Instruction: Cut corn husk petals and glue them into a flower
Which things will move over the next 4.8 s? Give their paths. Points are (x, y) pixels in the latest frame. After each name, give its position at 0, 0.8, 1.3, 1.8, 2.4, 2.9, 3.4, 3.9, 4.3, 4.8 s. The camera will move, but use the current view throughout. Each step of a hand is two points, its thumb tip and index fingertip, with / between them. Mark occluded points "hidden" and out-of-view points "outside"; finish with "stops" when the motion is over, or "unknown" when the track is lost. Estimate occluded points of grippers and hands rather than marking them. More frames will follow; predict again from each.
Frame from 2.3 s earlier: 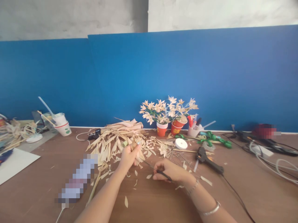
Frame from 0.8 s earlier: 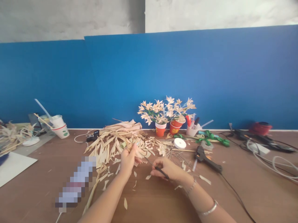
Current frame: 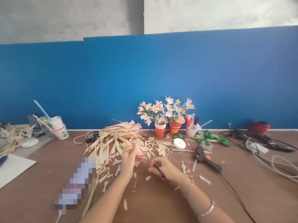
black-handled scissors: (156, 167) (161, 167) (160, 168) (160, 168) (162, 165) (158, 165) (158, 165) (160, 174) stops
wide corn husk strip: (137, 152) (138, 153) (139, 156) (139, 156) (137, 152) (124, 153) (122, 153) stops
left hand: (138, 145)/(139, 151) (139, 146)/(136, 152) (144, 149)/(140, 154) (144, 149)/(140, 154) (141, 149)/(139, 152) (123, 145)/(113, 138) (148, 165)/(151, 167) (147, 162)/(150, 163) (148, 161)/(150, 163) (147, 159)/(148, 163)
right hand: (147, 171)/(154, 171) (157, 174)/(159, 173) (157, 175)/(159, 175) (156, 175)/(159, 175) (155, 168)/(159, 165) (157, 172)/(161, 166) (158, 176)/(160, 167) (159, 167)/(154, 162) (154, 161)/(152, 163) (156, 158)/(155, 159)

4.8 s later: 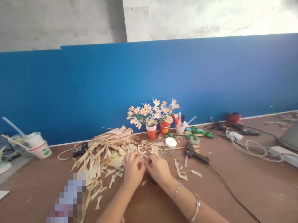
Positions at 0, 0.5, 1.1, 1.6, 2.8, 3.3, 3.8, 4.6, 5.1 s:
left hand: (141, 163)/(142, 167) (141, 164)/(143, 165) (142, 164)/(143, 168) (134, 159)/(135, 160) (140, 164)/(146, 159) (141, 163)/(143, 165) (141, 163)/(144, 165) (140, 162)/(141, 166) (133, 161)/(135, 158)
right hand: (150, 161)/(149, 162) (148, 163)/(146, 165) (147, 163)/(146, 168) (147, 167)/(144, 170) (145, 162)/(148, 162) (148, 163)/(146, 163) (148, 163)/(148, 166) (148, 162)/(148, 165) (147, 170)/(145, 173)

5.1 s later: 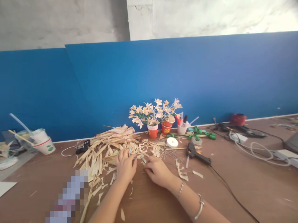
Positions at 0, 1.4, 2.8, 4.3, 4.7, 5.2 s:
left hand: (134, 160)/(137, 157) (137, 160)/(140, 162) (141, 162)/(143, 166) (129, 159)/(133, 155) (126, 156)/(130, 153) (128, 154)/(129, 153)
right hand: (148, 169)/(146, 172) (152, 164)/(146, 161) (151, 159)/(149, 161) (151, 161)/(146, 162) (136, 186)/(132, 183) (145, 171)/(144, 174)

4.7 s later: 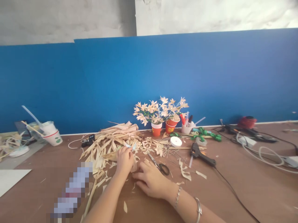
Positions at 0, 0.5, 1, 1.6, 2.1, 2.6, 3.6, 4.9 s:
pointed corn husk petal: (125, 207) (125, 207) (125, 207) (125, 207) (125, 207) (136, 188) (156, 188) (156, 188)
left hand: (130, 152)/(133, 149) (131, 151)/(132, 149) (128, 155)/(132, 150) (131, 153)/(137, 152) (131, 152)/(137, 151) (131, 152)/(137, 152) (135, 152)/(139, 150) (144, 159)/(145, 162)
right hand: (138, 182)/(134, 178) (148, 168)/(146, 170) (155, 161)/(150, 158) (144, 180)/(144, 177) (133, 203)/(126, 202) (141, 185)/(141, 188) (146, 165)/(144, 166) (149, 159)/(150, 162)

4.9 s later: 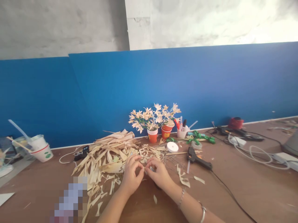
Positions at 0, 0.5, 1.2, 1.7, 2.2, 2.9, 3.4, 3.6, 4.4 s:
left hand: (141, 168)/(143, 171) (141, 169)/(143, 173) (141, 167)/(144, 170) (142, 169)/(144, 172) (141, 180)/(143, 179) (140, 171)/(142, 171) (135, 172)/(139, 173) (127, 170)/(135, 166) (128, 158)/(129, 155)
right hand: (147, 168)/(147, 172) (149, 169)/(147, 171) (148, 165)/(146, 167) (148, 167)/(147, 169) (152, 169)/(150, 173) (149, 167)/(147, 171) (155, 173)/(149, 176) (155, 173)/(147, 175) (155, 187)/(151, 188)

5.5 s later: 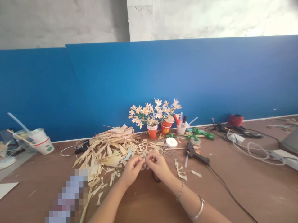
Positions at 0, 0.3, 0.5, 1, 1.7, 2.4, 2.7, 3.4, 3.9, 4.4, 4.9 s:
left hand: (143, 160)/(144, 166) (142, 160)/(143, 168) (141, 162)/(143, 161) (142, 162)/(143, 164) (141, 161)/(142, 165) (140, 161)/(140, 165) (133, 156)/(134, 156) (131, 156)/(134, 155) (135, 155)/(135, 159) (133, 158)/(136, 158) (135, 161)/(138, 161)
right hand: (147, 160)/(147, 161) (147, 161)/(144, 160) (147, 160)/(145, 163) (147, 162)/(146, 164) (150, 159)/(149, 160) (149, 160)/(148, 163) (150, 159)/(149, 163) (153, 154)/(150, 156) (165, 147)/(163, 149) (169, 148)/(167, 149) (166, 147)/(163, 146)

